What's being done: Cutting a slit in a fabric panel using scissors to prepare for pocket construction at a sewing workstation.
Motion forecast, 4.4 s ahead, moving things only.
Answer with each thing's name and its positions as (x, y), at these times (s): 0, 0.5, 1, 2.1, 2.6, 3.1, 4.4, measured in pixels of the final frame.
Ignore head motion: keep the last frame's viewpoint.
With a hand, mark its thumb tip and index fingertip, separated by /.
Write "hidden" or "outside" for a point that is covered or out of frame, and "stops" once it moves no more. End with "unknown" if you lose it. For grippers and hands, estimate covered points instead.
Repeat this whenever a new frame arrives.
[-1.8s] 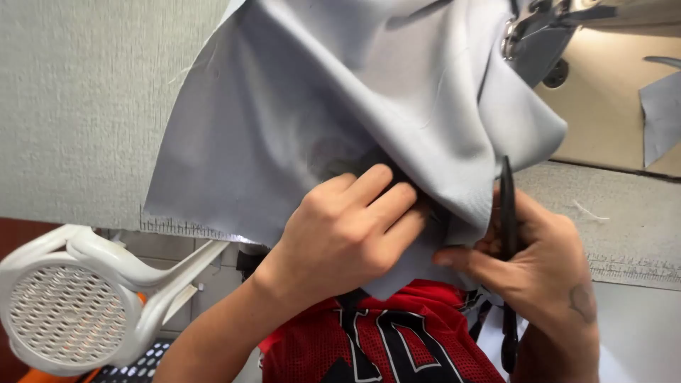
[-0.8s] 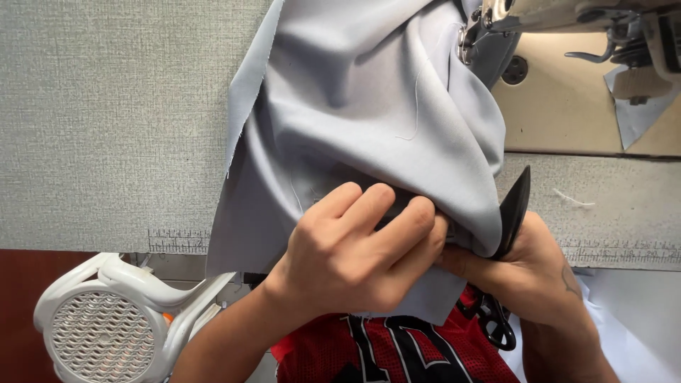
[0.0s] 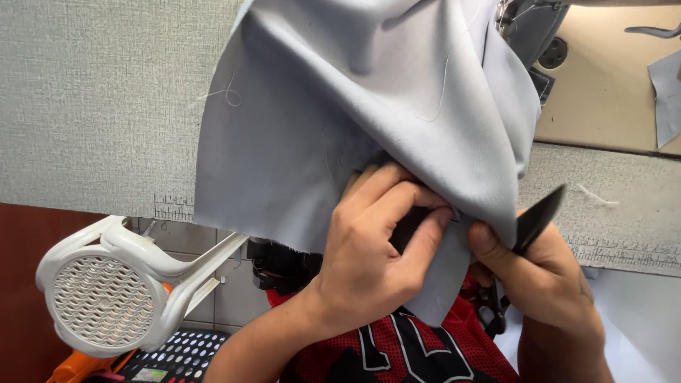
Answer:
gray fabric panel with black pocket lining: (367, 138) (373, 132) (361, 137) (374, 136) (417, 130) (423, 142) (376, 148)
black tailor's scissors: (513, 261) (523, 242) (519, 252) (517, 249) (533, 244) (538, 241) (598, 289)
left hand: (446, 208)/(438, 215) (418, 214)/(421, 229) (451, 220)/(444, 220) (433, 222)/(423, 234) (474, 236)/(491, 263) (378, 161)/(389, 189) (414, 215)/(416, 201)
right hand: (475, 232)/(488, 270) (486, 213)/(489, 249) (471, 234)/(482, 265) (469, 231)/(489, 269) (478, 235)/(486, 261) (482, 231)/(470, 238) (544, 224)/(579, 216)

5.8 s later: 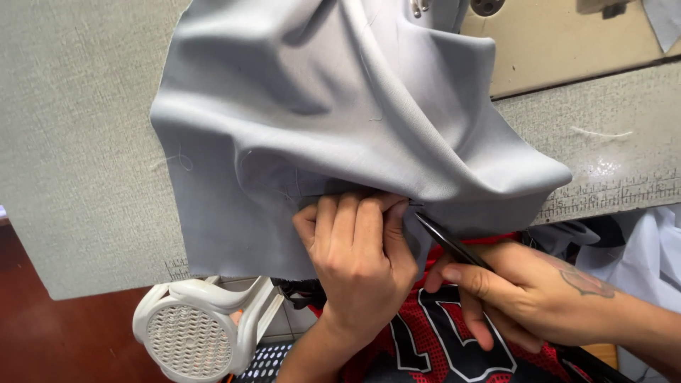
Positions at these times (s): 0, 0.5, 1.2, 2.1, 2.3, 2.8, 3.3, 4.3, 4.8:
gray fabric panel with black pocket lining: (340, 144) (332, 142) (333, 140) (341, 133) (339, 133) (343, 135) (345, 135) (354, 135) (355, 133)
black tailor's scissors: (495, 279) (493, 278) (492, 288) (488, 276) (484, 282) (489, 289) (496, 302) (508, 288) (490, 293)
right hand: (446, 271)/(437, 303) (440, 257)/(429, 287) (454, 243)/(454, 299) (445, 261)/(401, 267) (446, 257)/(429, 301) (449, 259)/(468, 309) (457, 300)/(460, 345) (465, 256)/(434, 283) (447, 256)/(432, 302)

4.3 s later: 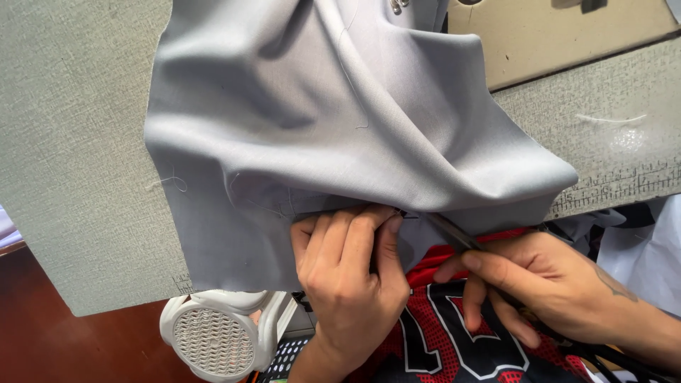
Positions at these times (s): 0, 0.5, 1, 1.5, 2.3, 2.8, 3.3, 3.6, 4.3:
gray fabric panel with black pocket lining: (338, 147) (339, 145) (339, 147) (339, 144) (339, 145) (335, 146) (335, 146) (339, 153) (360, 150)
black tailor's scissors: (516, 293) (498, 297) (497, 297) (494, 298) (492, 297) (495, 298) (544, 269) (542, 258) (544, 263)
left hand: (394, 217)/(387, 222) (390, 216)/(389, 222) (391, 216)/(390, 221) (392, 215)/(393, 221) (385, 220)/(394, 230) (386, 222)/(392, 231) (402, 261)/(397, 259) (395, 222)/(405, 215) (366, 222)/(367, 227)
right hand: (469, 260)/(438, 288) (450, 260)/(438, 308) (455, 253)/(442, 315) (455, 259)/(414, 289) (444, 278)/(453, 314) (452, 254)/(453, 309) (482, 239)/(499, 304) (486, 215)/(486, 286) (483, 218)/(480, 280)

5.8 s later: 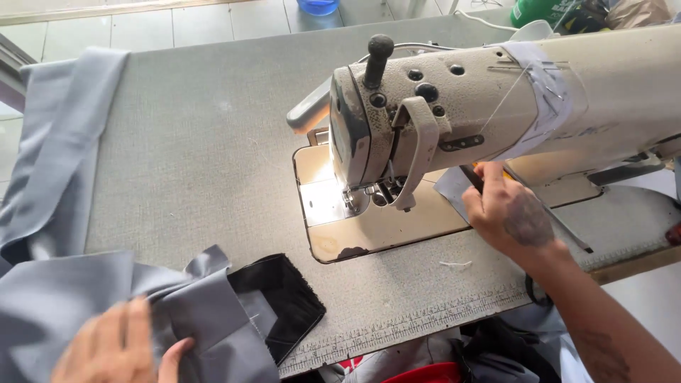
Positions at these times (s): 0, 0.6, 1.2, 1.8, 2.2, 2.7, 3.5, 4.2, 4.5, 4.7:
gray fabric panel with black pocket lining: (165, 314) (216, 317) (192, 353) (180, 372) (175, 375) (168, 373) (160, 336) (332, 293) (325, 284) (324, 284)
black tailor's scissors: (500, 218) hidden hidden outside outside (388, 369) (450, 203) stops
left hand: (192, 333)/(151, 307) (248, 305)/(231, 242) (213, 376)/(200, 371) outside outside outside (228, 310)/(181, 274) (336, 323)/(304, 273) (342, 311)/(311, 264) (340, 311)/(311, 265)

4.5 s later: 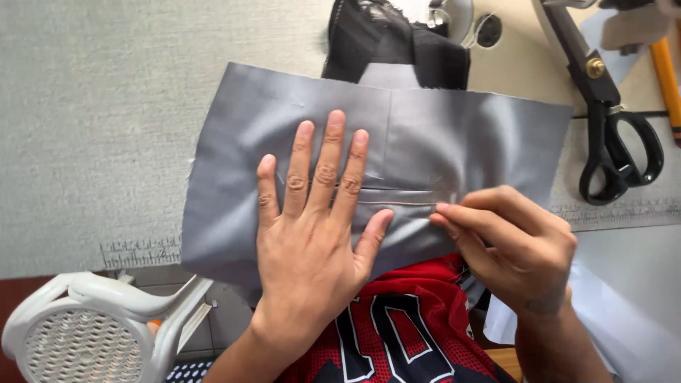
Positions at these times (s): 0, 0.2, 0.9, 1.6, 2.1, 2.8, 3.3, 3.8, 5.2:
gray fabric panel with black pocket lining: (372, 165) (374, 167) (384, 168) (396, 169) (413, 170) (392, 172) (336, 182) (336, 182) (351, 179)
black tailor's scissors: (596, 70) (596, 70) (596, 70) (596, 70) (596, 70) (591, 90) (575, 169) (555, 262) (535, 279)
left hand: (393, 210)/(362, 133) (391, 209)/(361, 135) (440, 218)/(424, 237) (434, 207)/(428, 222) (446, 223)/(437, 247) (443, 224)/(436, 184) (229, 220)/(230, 211) (159, 203)/(167, 189) (403, 242)/(405, 214)
right hand: (435, 215)/(451, 199) (615, 159)/(589, 176) (448, 226)/(458, 194) (458, 226)/(464, 197) (468, 224)/(472, 196) (560, 87)/(584, 74) (594, 145)/(584, 132) (539, 256)/(482, 243) (491, 272)/(486, 296)

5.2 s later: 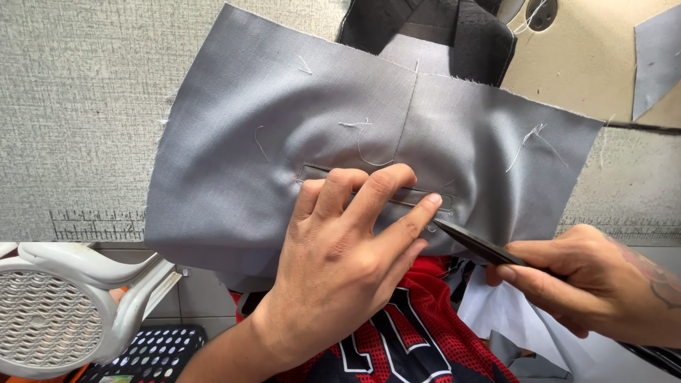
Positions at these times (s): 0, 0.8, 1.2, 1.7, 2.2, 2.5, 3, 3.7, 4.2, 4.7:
right hand: (506, 274)/(493, 297) (495, 273)/(491, 295) (492, 273)/(499, 301) (506, 278)/(477, 292) (507, 281)/(479, 294) (507, 275)/(481, 286) (510, 279)/(487, 295) (507, 278)/(484, 296) (511, 277)/(490, 297) (508, 274)/(482, 286)

